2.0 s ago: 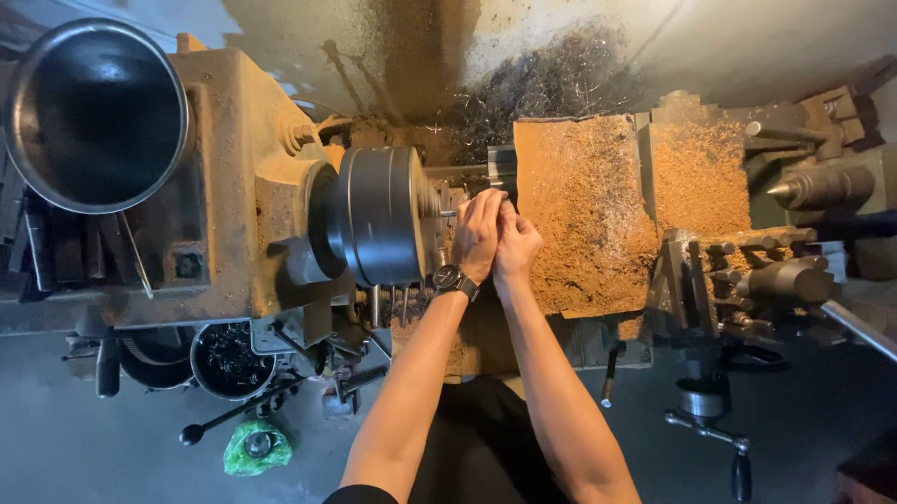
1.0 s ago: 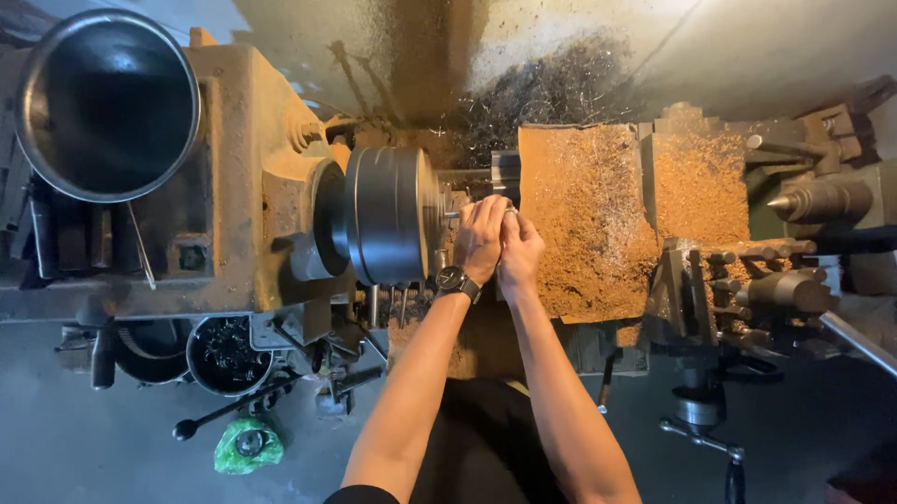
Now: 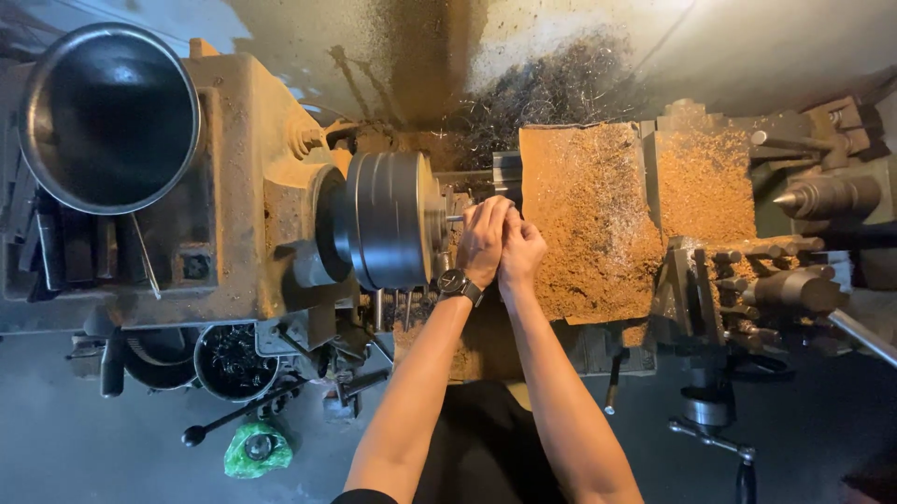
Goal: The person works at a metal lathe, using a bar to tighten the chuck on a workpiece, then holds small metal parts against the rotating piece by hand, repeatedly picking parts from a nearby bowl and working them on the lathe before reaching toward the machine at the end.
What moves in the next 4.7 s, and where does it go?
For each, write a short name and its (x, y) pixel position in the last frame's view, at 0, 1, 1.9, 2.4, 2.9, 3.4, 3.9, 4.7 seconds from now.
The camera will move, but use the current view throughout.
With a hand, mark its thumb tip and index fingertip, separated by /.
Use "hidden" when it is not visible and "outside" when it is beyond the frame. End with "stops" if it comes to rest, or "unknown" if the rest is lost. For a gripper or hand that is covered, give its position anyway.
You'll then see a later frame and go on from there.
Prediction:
short dark metal tool: hidden hidden (545, 277) (527, 230) (511, 215) hidden hidden hidden
left hand: (507, 216)/(509, 197) (511, 252)/(517, 229) (530, 286)/(530, 272) (520, 247)/(509, 214) (503, 221)/(510, 200) (509, 212)/(509, 198) stops
right hand: (514, 209)/(503, 219) (549, 215)/(541, 221) (541, 300)/(551, 269) (542, 226)/(532, 223) (515, 215)/(508, 207) (515, 209)/(505, 208) (514, 208)/(504, 213) (514, 208)/(505, 219)

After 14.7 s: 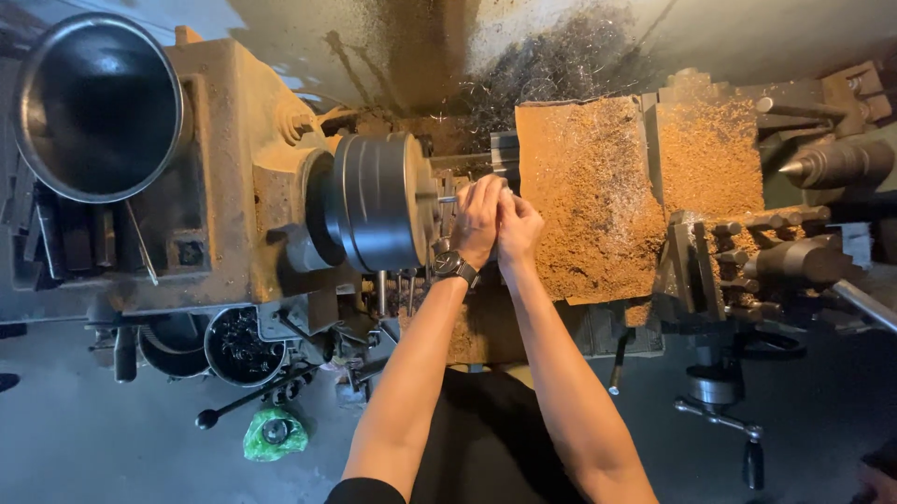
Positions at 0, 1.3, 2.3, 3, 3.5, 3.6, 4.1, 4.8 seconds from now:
short dark metal tool: hidden hidden (543, 282) (350, 417) (301, 421) (301, 412) (305, 407) (385, 374)
left hand: (498, 196)/(499, 177) (497, 196)/(498, 174) (515, 300)/(518, 277) (214, 410)/(193, 411) (122, 140)/(112, 128) (115, 141)/(84, 126) (216, 362)/(216, 367) (299, 373)/(296, 374)
right hand: (503, 190)/(495, 193) (506, 186)/(494, 196) (539, 292)/(556, 265) (358, 421)/(335, 403) (309, 426)/(289, 412) (310, 420)/(292, 409) (309, 412)/(297, 400) (378, 382)/(377, 367)

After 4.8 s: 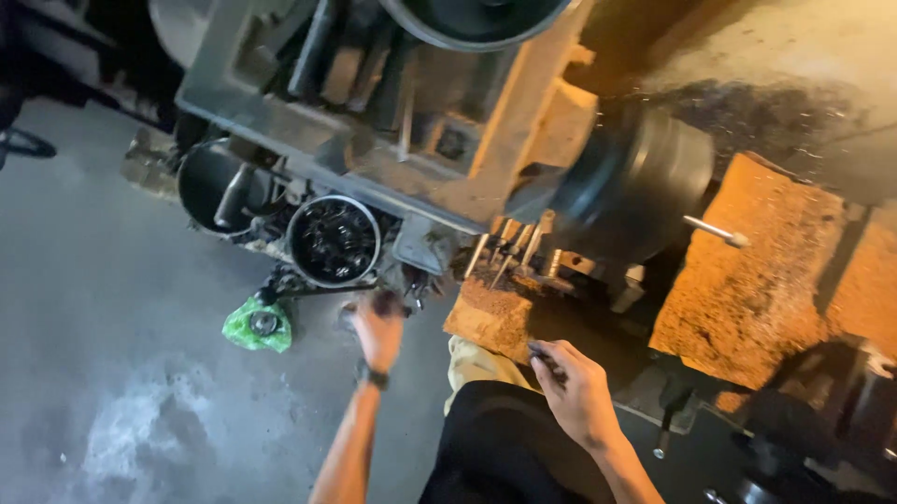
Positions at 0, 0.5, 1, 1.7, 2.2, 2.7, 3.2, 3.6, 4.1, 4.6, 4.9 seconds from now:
small dark metal ring: (383, 302) (689, 359) hidden hidden hidden hidden hidden hidden hidden hidden hidden
short dark metal tool: (542, 357) (679, 357) (712, 240) hidden hidden hidden hidden hidden hidden hidden hidden
left hand: (400, 300)/(395, 299) (684, 376)/(702, 336) (717, 249)/(749, 215) (740, 238)/(748, 223) (734, 236)/(748, 221) (738, 235)/(750, 220) (731, 237)/(743, 222) (732, 238)/(744, 222) (720, 235)/(733, 221) (729, 238)/(745, 220) (729, 238)/(744, 222)
right hand: (534, 361)/(534, 345) (687, 362)/(674, 340) (731, 243)/(717, 231) (724, 238)/(706, 230) (722, 233)/(698, 229) (718, 230)/(692, 236) (729, 236)/(708, 235) (725, 236)/(705, 232) (724, 236)/(706, 231) (720, 230)/(696, 231) (727, 234)/(707, 229)

